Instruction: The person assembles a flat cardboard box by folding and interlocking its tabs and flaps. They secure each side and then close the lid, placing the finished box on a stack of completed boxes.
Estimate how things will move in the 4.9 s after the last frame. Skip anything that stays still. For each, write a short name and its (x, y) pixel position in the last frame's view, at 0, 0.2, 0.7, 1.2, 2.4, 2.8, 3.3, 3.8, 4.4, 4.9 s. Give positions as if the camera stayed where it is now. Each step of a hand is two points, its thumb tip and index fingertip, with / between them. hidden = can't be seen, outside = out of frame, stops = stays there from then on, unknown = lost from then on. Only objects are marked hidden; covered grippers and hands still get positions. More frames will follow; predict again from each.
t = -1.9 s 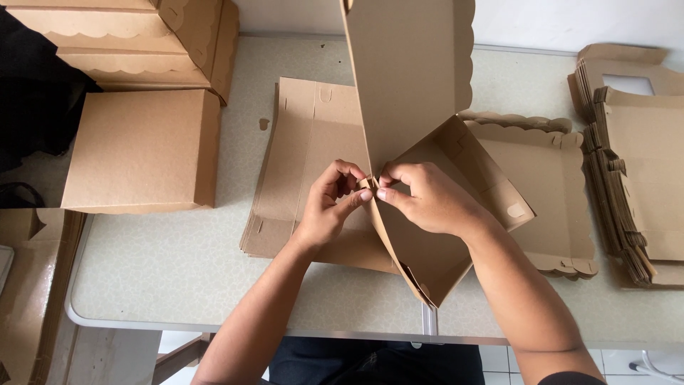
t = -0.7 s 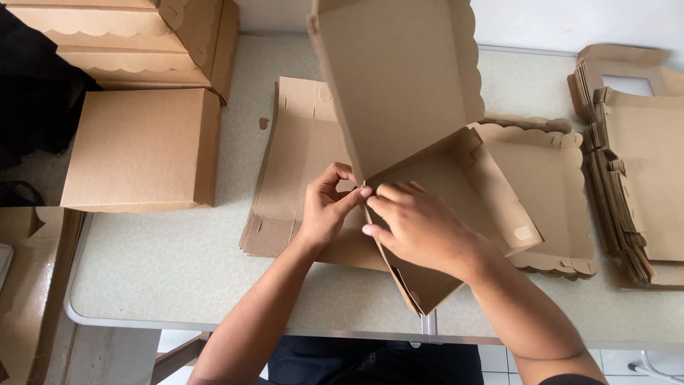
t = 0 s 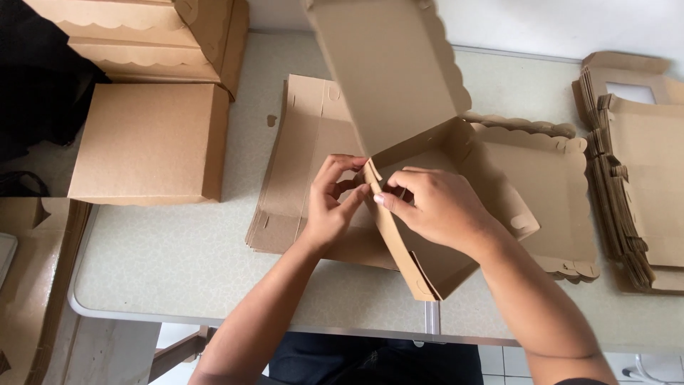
brown cardboard box with scalloped lid: (422, 144) (433, 141) (417, 140) (375, 147) (349, 127) (328, 126) (323, 129) stops
left hand: (369, 184)/(367, 160) (380, 194)/(372, 160) (369, 183)/(368, 157) (327, 170)/(326, 179) (408, 137)/(393, 136) (392, 120)/(392, 124) (374, 149)/(377, 151) (379, 149)/(375, 144) (385, 149)/(378, 144) (378, 153)/(377, 142)
right hand: (383, 199)/(392, 193) (386, 179)/(408, 190) (369, 170)/(392, 196) (474, 125)/(471, 131) (415, 168)/(414, 169) (399, 167)/(405, 170) (396, 147)/(396, 159) (393, 145)/(389, 157) (390, 147)/(388, 158) (388, 150)/(388, 158)

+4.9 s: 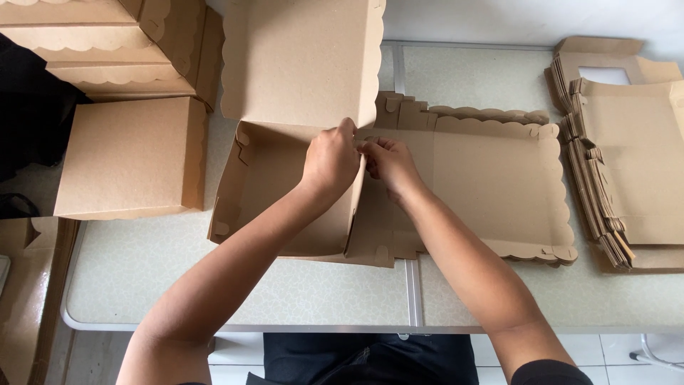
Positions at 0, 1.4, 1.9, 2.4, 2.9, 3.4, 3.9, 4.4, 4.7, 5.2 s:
brown cardboard box with scalloped lid: (297, 134) (296, 135) (293, 134) (296, 134) (299, 134) (337, 129) (356, 147) (367, 143) (358, 142) (341, 153)
left hand: (352, 151)/(351, 140) (352, 153)/(349, 153) (350, 153)/(350, 151) (353, 149)/(354, 149) (354, 146)/(358, 153) (385, 158)/(392, 155) (314, 115)/(312, 100) (303, 118)/(302, 118) (312, 86)/(295, 99) (406, 166)/(363, 142)
right hand: (361, 147)/(361, 155) (357, 147)/(359, 160) (365, 144)/(360, 155) (363, 142)/(357, 156) (354, 144)/(363, 151) (399, 145)/(402, 150) (427, 149)/(434, 162) (472, 80)/(481, 59) (464, 88)/(463, 87) (397, 146)/(404, 136)

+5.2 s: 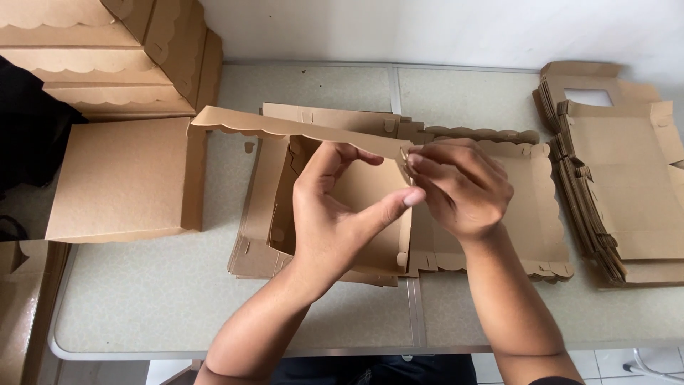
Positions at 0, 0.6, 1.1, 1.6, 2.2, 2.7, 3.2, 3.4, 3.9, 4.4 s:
brown cardboard box with scalloped lid: (351, 180) (326, 176) (326, 177) (326, 180) (325, 180) (330, 182) (325, 184) (323, 185) (335, 178) (325, 181)
left hand: (417, 193)/(373, 169) (390, 174)/(393, 179) (400, 168)/(400, 166) (403, 183)/(399, 180) (397, 189)/(405, 176) (434, 234)/(397, 168) (464, 256)/(422, 194) (470, 262)/(405, 172) (459, 240)/(412, 159) (399, 176)/(371, 205)
right hand: (405, 172)/(411, 162) (423, 161)/(422, 159) (418, 163)/(416, 159) (423, 167)/(423, 161) (417, 170)/(418, 168) (417, 169)/(415, 173) (419, 178)/(406, 168) (401, 173)/(398, 166) (436, 147)/(434, 150) (420, 168)/(424, 163)

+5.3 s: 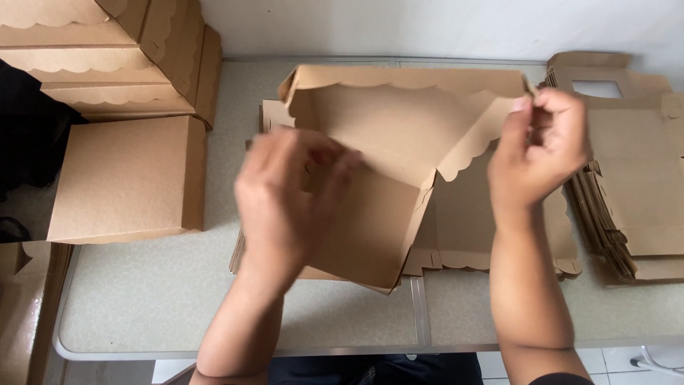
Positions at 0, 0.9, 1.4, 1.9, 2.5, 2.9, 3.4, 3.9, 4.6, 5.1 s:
brown cardboard box with scalloped lid: (374, 171) (374, 183) (403, 206) (404, 206) (403, 205) (404, 205) (407, 203) (413, 205) (409, 203) (366, 180)
left hand: (354, 151)/(334, 156) (284, 141)/(283, 84) (380, 183)/(407, 135) (403, 206)/(406, 190) (397, 203)/(397, 192) (398, 205)/(400, 192) (407, 216)/(411, 199) (417, 214)/(420, 210) (397, 166)/(391, 145) (281, 138)/(287, 111)
right hand: (532, 101)/(532, 101) (481, 147)/(501, 117) (458, 196)/(468, 170) (436, 192)/(452, 167) (431, 201)/(445, 168) (435, 197)/(442, 170) (437, 202)/(459, 169) (444, 201)/(494, 147) (466, 174)/(503, 118) (465, 113)/(465, 100)

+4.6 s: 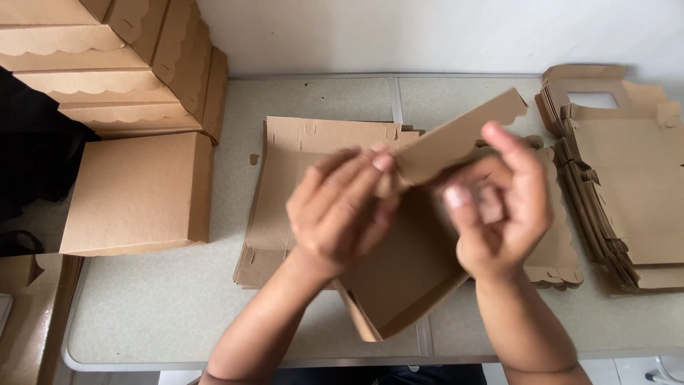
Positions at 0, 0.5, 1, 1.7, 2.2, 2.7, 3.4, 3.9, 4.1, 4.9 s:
brown cardboard box with scalloped lid: (404, 214) (366, 193) (343, 208) (358, 198) (357, 199) (377, 191) (380, 190) (367, 183) (370, 183) (388, 175)
left hand: (392, 179)/(385, 159) (284, 153)/(289, 128) (271, 179)/(277, 138) (298, 180)/(292, 141) (296, 179)/(297, 149) (297, 235)/(297, 148) (325, 240)/(314, 157) (296, 197)/(296, 150) (300, 199)/(303, 151) (308, 231)/(317, 160)
right hand: (458, 186)/(491, 134) (460, 128)/(460, 115) (423, 160)/(397, 145) (421, 190)/(417, 156) (428, 190)/(413, 160) (449, 185)/(440, 154) (448, 189)/(443, 153) (451, 225)/(437, 164) (440, 234)/(439, 170) (457, 233)/(452, 195)

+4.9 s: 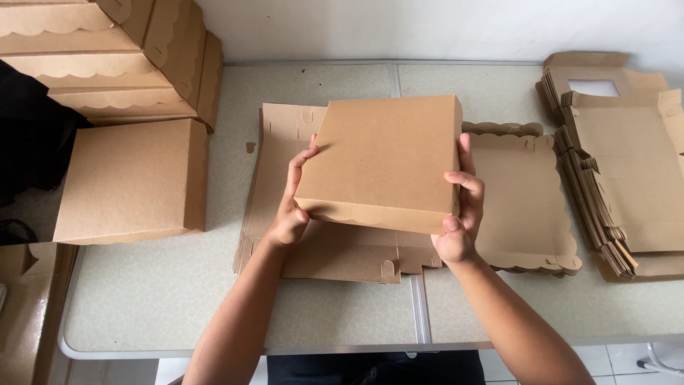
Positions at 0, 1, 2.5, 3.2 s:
brown cardboard box with scalloped lid: (385, 163) (367, 148) (74, 171) (74, 171)
left hand: (304, 221)/(313, 149) (338, 215)/(291, 142) (301, 178)/(309, 177) (304, 181)/(314, 179)
right hand: (455, 221)/(450, 183) (417, 194)/(433, 148) (100, 208)/(120, 157) (145, 280)/(120, 290)

